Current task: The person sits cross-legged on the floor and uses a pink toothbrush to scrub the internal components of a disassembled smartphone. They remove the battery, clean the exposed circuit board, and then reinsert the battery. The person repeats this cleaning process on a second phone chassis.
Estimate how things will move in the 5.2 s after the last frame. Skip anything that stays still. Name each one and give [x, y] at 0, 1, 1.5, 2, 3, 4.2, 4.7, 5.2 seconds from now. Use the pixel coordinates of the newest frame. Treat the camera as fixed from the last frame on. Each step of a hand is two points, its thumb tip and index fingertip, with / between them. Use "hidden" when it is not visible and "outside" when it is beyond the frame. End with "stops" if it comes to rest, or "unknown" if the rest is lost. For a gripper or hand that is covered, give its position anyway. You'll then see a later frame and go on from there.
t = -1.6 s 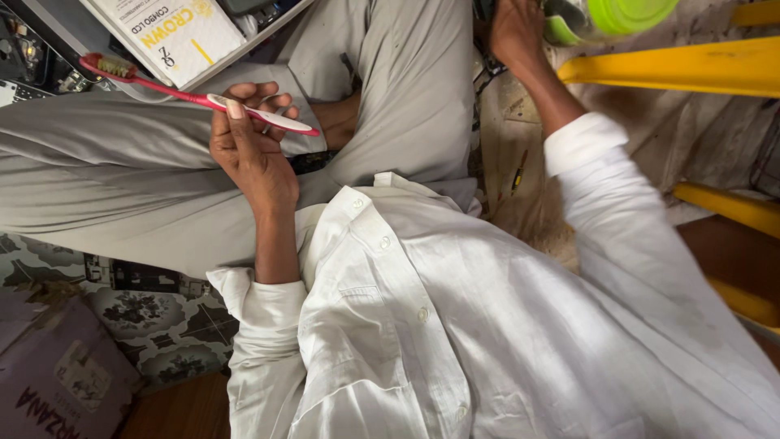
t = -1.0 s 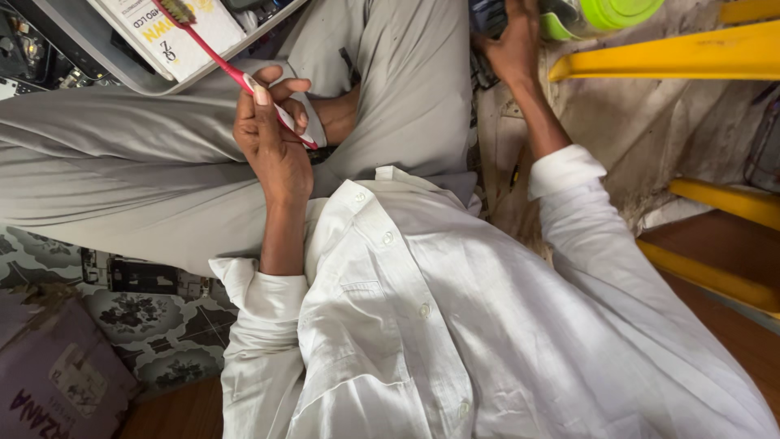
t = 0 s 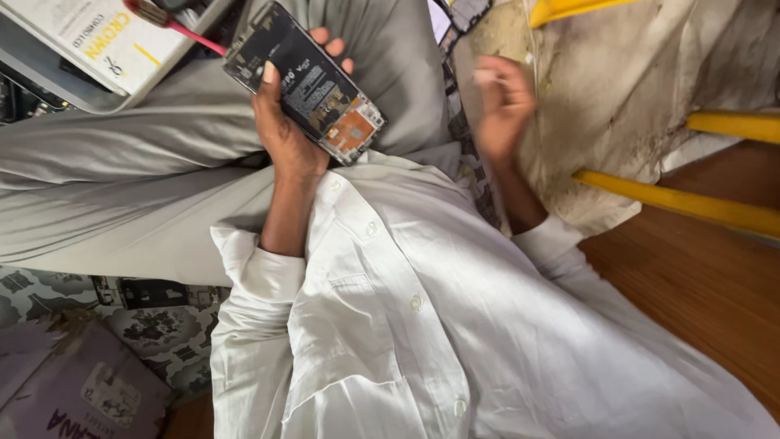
pink toothbrush: [201, 40] [215, 59] [207, 68] [195, 67] [230, 57] [229, 57] [237, 47] [282, 35]
opened smartphone chassis: [305, 83] [296, 103] [293, 104] [288, 101] [315, 102] [305, 109] [315, 115] [308, 116]
black phone battery: [302, 78] [278, 109] [272, 111] [267, 112] [330, 84] hidden hidden hidden
small yellow screwdriver: hidden [375, 137] [364, 128] [363, 126] hidden hidden hidden hidden
left hand: [262, 64]/[302, 30] [214, 91]/[293, 49] [217, 104]/[287, 52] [215, 108]/[285, 56] [302, 84]/[306, 67] [232, 95]/[312, 58] [238, 90]/[322, 63] [229, 91]/[311, 59]
right hand: [483, 83]/[479, 74] [393, 127]/[380, 119] [383, 122]/[373, 116] [381, 118]/[370, 109] [367, 85]/[366, 87] [482, 66]/[479, 56] [325, 17]/[312, 11] unknown

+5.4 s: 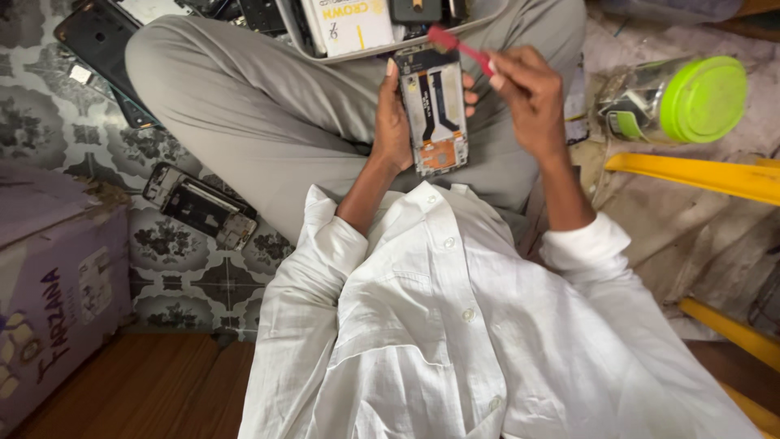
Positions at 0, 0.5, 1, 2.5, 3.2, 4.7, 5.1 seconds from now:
pink toothbrush: [480, 60] [436, 107] [449, 99] [444, 94] [438, 116] [440, 107] [413, 113]
opened smartphone chassis: [434, 109] [427, 101] [426, 104] [423, 116] [416, 108] [402, 99] [408, 98]
left hand: [386, 64]/[457, 70] [374, 70]/[419, 29] [377, 73]/[420, 29] [374, 79]/[422, 45] [359, 73]/[406, 29] [342, 70]/[382, 19] [336, 75]/[391, 16]
right hand: [496, 78]/[493, 57] [455, 123]/[454, 109] [446, 130]/[448, 121] [451, 136]/[448, 126] [452, 140]/[451, 116] [453, 144]/[445, 140] [435, 140]/[431, 129]

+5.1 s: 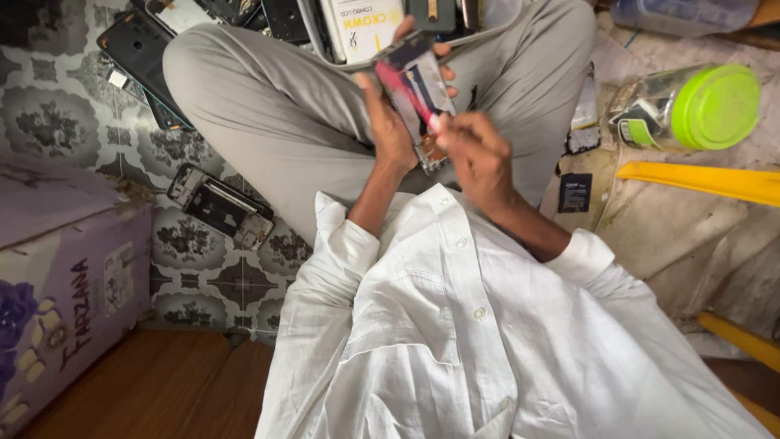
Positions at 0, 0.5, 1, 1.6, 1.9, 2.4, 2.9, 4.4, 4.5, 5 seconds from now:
pink toothbrush: [425, 115] [432, 162] [436, 153] [462, 137] [447, 93] [462, 84] [464, 93] [430, 118] [454, 94] [440, 125]
opened smartphone chassis: [420, 100] [382, 73] [374, 67] [373, 69] [401, 89] [422, 100] [424, 95] [434, 88] [423, 97] [424, 80]
left hand: [352, 77]/[406, 21] [317, 62]/[374, 10] [304, 63]/[356, 12] [297, 69]/[330, 11] [330, 68]/[367, 11] [356, 73]/[400, 21] [360, 70]/[403, 19] [369, 65]/[417, 13] [366, 66]/[413, 14] [356, 64]/[399, 5]
right hand: [446, 141]/[442, 130] [449, 173]/[446, 165] [454, 166]/[455, 163] [477, 152]/[475, 142] [466, 119]/[466, 98] [482, 110]/[478, 96] [476, 121]/[473, 109] [456, 135]/[449, 127] [462, 132]/[455, 124] [463, 143]/[459, 134]

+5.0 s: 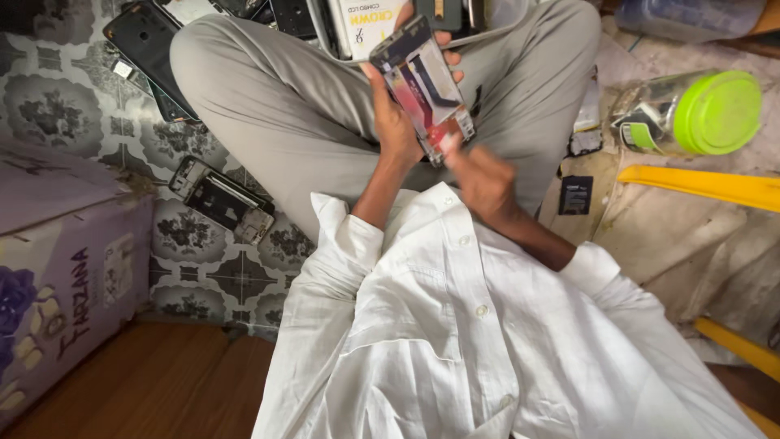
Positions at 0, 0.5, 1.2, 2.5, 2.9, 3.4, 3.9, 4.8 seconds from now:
pink toothbrush: [439, 134] [449, 141] [461, 141] [441, 167] [426, 146] [440, 170] [472, 159] [460, 148]
opened smartphone chassis: [423, 90] [402, 88] [371, 81] [367, 87] [388, 89] [371, 83] [379, 90] [381, 92]
left hand: [356, 76]/[398, 18] [338, 71]/[392, 19] [308, 81]/[367, 33] [293, 89]/[353, 39] [311, 89]/[369, 42] [301, 84]/[354, 26] [306, 86]/[361, 28] [321, 78]/[391, 36]
right hand: [462, 152]/[458, 143] [459, 161]/[457, 150] [474, 168]/[470, 158] [454, 179]/[449, 165] [451, 173]/[444, 157] [457, 183]/[452, 167] [484, 176]/[484, 163] [474, 157]/[471, 142]

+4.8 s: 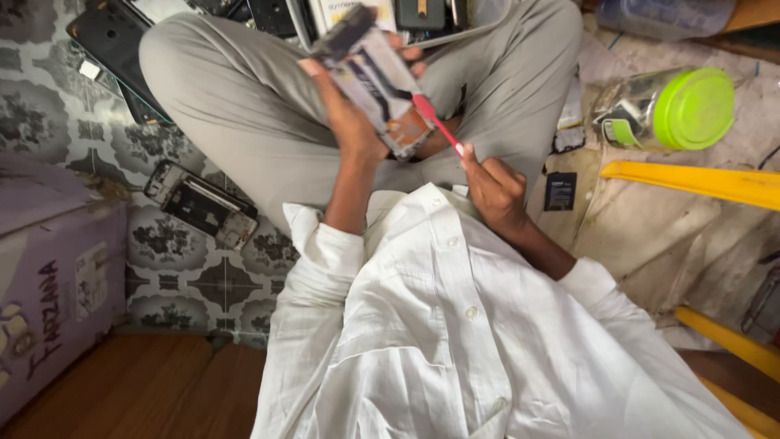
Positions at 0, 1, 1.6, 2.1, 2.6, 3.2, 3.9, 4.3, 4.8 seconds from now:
pink toothbrush: [453, 141] [461, 93] [460, 95] [437, 144] [429, 130] [437, 91] [436, 155] [441, 156] [450, 128]
opened smartphone chassis: [373, 82] [392, 99] [387, 98] [382, 89] [395, 90] [405, 87] [384, 70] [382, 65] [363, 72]
left hand: [310, 65]/[384, 23] [335, 47]/[411, 52] [345, 38]/[417, 61] [334, 31]/[409, 47] [344, 23]/[424, 41] [350, 36]/[430, 51] [318, 32]/[397, 17] [307, 39]/[382, 18] [297, 52]/[368, 19]
right hand: [467, 151]/[465, 135] [485, 106]/[476, 91] [489, 103]/[477, 93] [469, 139]/[460, 133] [457, 139]/[444, 132] [466, 102]/[458, 86] [468, 154]/[457, 149] [471, 160]/[461, 148] [465, 156]/[456, 148]

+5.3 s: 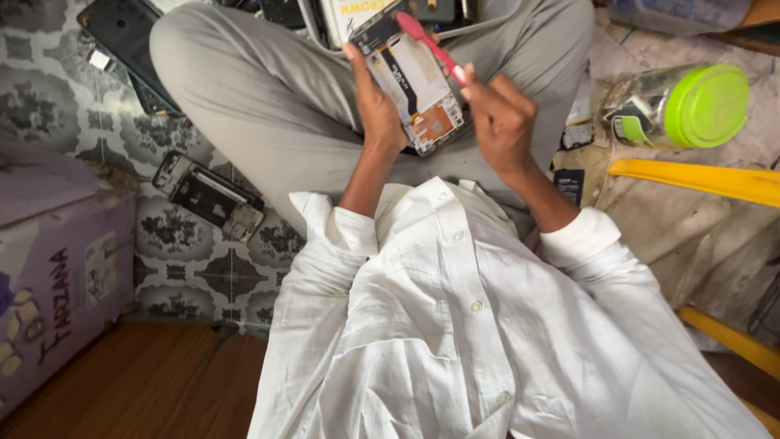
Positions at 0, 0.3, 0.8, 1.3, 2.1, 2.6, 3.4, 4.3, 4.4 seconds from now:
pink toothbrush: [448, 63] [441, 120] [456, 154] [469, 130] [532, 220] [532, 220] hidden hidden hidden
opened smartphone chassis: [406, 79] [401, 68] [386, 59] [394, 68] [408, 59] [433, 71] [439, 82] [443, 91] [444, 91]
black phone battery: [568, 184] [568, 184] [568, 184] [568, 184] [568, 184] [584, 187] [454, 94] [448, 83] [448, 85]
left hand: [344, 51]/[415, 28] [339, 43]/[409, 18] [315, 41]/[390, 12] [326, 45]/[405, 21] [337, 31]/outside [440, 62]/[440, 26] [398, 53]/[446, 23] [436, 66]/[458, 38] [447, 77]/[459, 44]
right hand: [467, 94]/[461, 76] [464, 127]/[459, 112] [480, 164]/[476, 151] [478, 154]/[476, 141] [551, 216]/[565, 213] [578, 183]/[598, 184] [471, 102]/[479, 79] [445, 131]/[466, 75] [453, 125]/[472, 73]

